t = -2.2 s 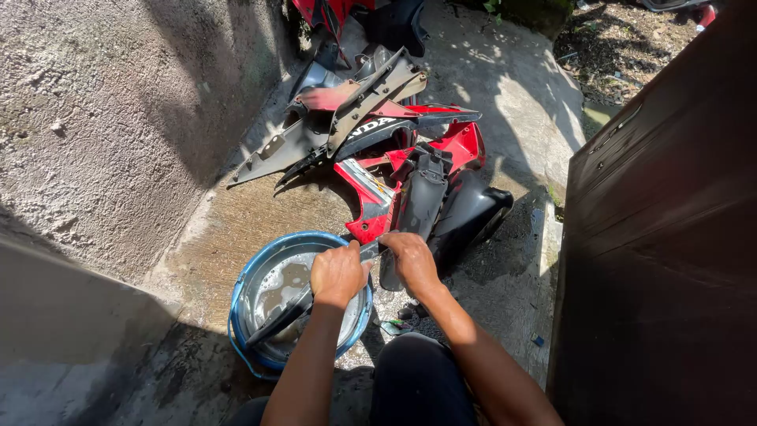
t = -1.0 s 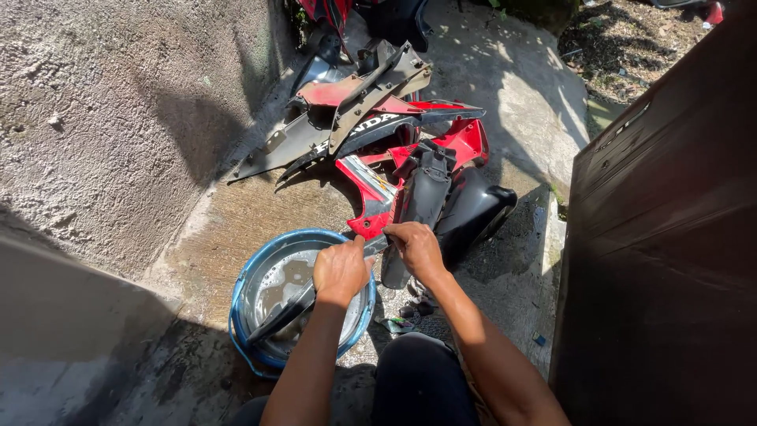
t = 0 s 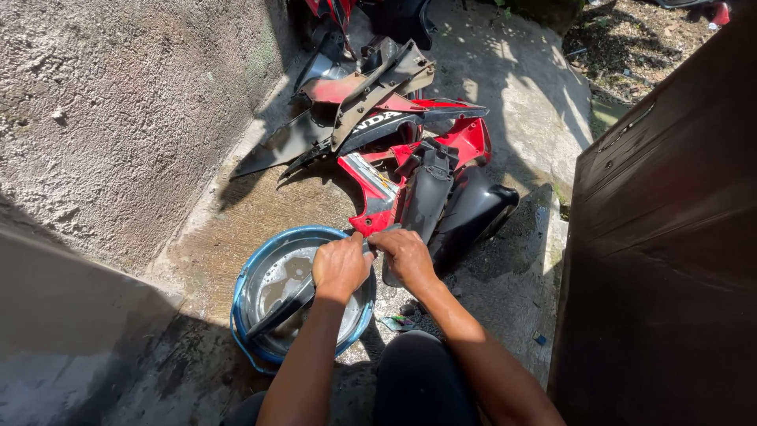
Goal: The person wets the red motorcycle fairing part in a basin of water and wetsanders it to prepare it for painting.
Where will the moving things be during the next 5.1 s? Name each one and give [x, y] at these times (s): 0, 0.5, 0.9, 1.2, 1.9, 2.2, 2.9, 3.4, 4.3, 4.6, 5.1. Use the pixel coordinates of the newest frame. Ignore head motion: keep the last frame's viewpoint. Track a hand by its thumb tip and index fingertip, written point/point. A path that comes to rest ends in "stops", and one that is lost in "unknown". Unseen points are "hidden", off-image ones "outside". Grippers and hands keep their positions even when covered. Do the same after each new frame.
left hand: [369, 257]/[355, 249] [364, 253]/[355, 248] [370, 254]/[354, 248] [373, 255]/[355, 248] [371, 256]/[356, 247] [369, 258]/[368, 239] [369, 259]/[379, 242] [369, 258]/[377, 241] stops
right hand: [381, 244]/[371, 244] [376, 248]/[367, 245] [386, 237]/[375, 235] [392, 237]/[381, 234] [395, 235]/[384, 231] [394, 238]/[385, 233] [404, 232]/[395, 228] [404, 234]/[393, 229] [413, 232]/[405, 226] [402, 236]/[394, 230] [399, 230]/[391, 226]

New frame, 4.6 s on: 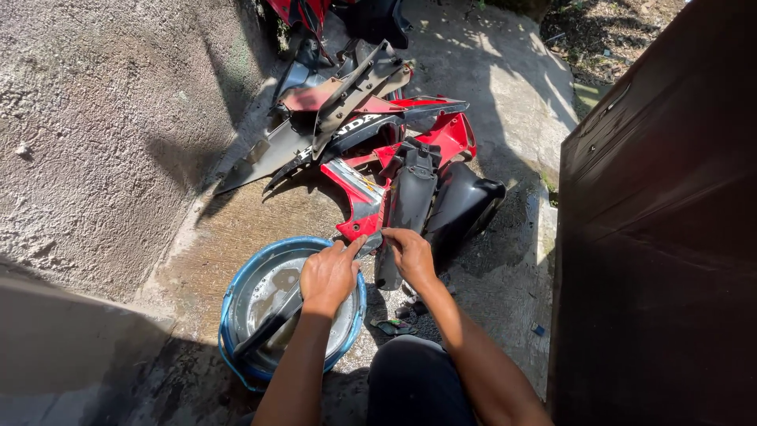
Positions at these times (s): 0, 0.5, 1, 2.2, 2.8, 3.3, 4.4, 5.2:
long dark gray plastic fairing strip: [300, 297] [300, 297] [301, 298] [292, 291] [294, 281] [293, 279] stops
left hand: [357, 264]/[362, 243] [358, 264]/[363, 243] [358, 264]/[361, 241] [331, 249]/[332, 236] [312, 255]/[320, 240] [311, 254]/[319, 239] [304, 252]/[313, 237] [301, 253]/[308, 237]
right hand: [390, 240]/[381, 234] [387, 234]/[377, 230] [389, 232]/[380, 229] [348, 251]/[336, 242] [363, 234]/[349, 219] [355, 253]/[335, 239] [341, 251]/[325, 243] [356, 222]/[341, 209]

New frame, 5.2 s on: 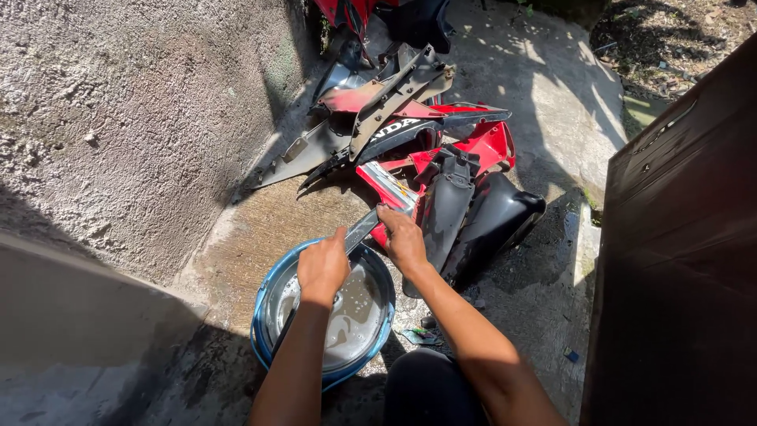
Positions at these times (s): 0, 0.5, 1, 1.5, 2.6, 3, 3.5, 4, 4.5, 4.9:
right hand: [389, 225]/[376, 212] [391, 218]/[380, 212] [387, 232]/[372, 228] [373, 245]/[361, 242] [384, 233]/[372, 226] [370, 256]/[355, 250] [402, 220]/[395, 207] [397, 227]/[385, 221] [372, 249]/[356, 246] [386, 228]/[373, 224]

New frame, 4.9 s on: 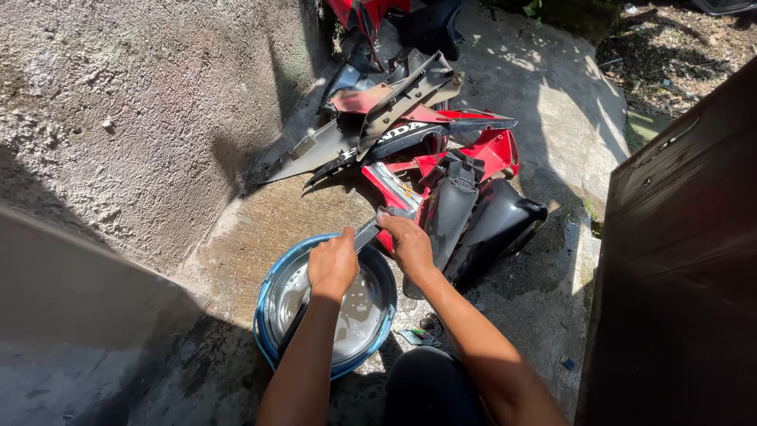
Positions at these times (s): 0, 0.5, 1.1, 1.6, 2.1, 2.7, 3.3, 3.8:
small reddish-brown sandpaper piece: hidden hidden [370, 266] [348, 302] hidden hidden hidden hidden
left hand: [343, 250]/[348, 241] [346, 250]/[347, 240] [338, 245]/[337, 232] [341, 248]/[339, 235] [344, 253]/[341, 241] [359, 260]/[350, 249] [352, 269]/[333, 265] [346, 277]/[335, 269]
right hand: [391, 227]/[378, 223] [372, 249]/[357, 248] [372, 274]/[369, 266] [353, 306]/[349, 303] [380, 224]/[367, 216] [400, 221]/[383, 215] [370, 236]/[359, 229] [346, 264]/[334, 263]

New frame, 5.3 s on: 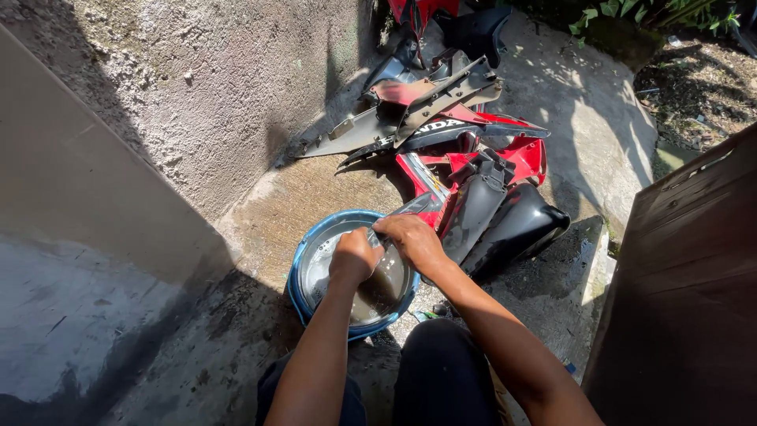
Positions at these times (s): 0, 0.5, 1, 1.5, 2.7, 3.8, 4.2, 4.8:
long dark gray plastic fairing strip: [358, 248] [352, 243] [351, 245] [347, 244] [344, 241] [354, 241] stops
small reddish-brown sandpaper piece: hidden hidden hidden hidden hidden hidden [388, 247] [391, 227]
left hand: [381, 248]/[368, 242] [365, 237]/[359, 236] [369, 245]/[358, 231] [361, 244]/[355, 221] [358, 242]/[352, 220] [364, 250]/[360, 225] [376, 245]/[381, 213] [373, 229]/[367, 230]
right hand: [394, 233]/[375, 226] [383, 249]/[365, 238] [403, 214]/[395, 199] [384, 223]/[371, 214] [382, 230]/[366, 220] [420, 215]/[419, 194] [384, 237]/[385, 222] [390, 247]/[390, 225]

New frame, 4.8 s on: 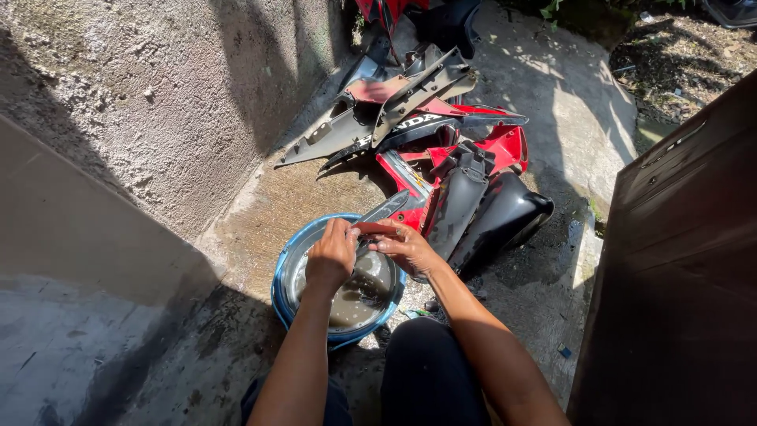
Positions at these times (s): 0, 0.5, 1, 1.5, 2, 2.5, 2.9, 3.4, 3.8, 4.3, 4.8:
small reddish-brown sandpaper piece: [374, 228] [375, 234] [369, 247] hidden hidden hidden hidden hidden hidden hidden hidden
left hand: [355, 232]/[350, 234] [363, 243]/[363, 227] [366, 245]/[359, 242] [354, 252]/[353, 223] stops
right hand: [374, 249]/[373, 227] [367, 237]/[370, 225] [369, 249]/[376, 241] [393, 227]/[387, 216] [385, 226]/[373, 222] [404, 222]/[390, 217] [417, 209]/[403, 203] [407, 210]/[394, 206] [399, 214]/[390, 207] [414, 209]/[403, 202] [413, 205]/[397, 199]

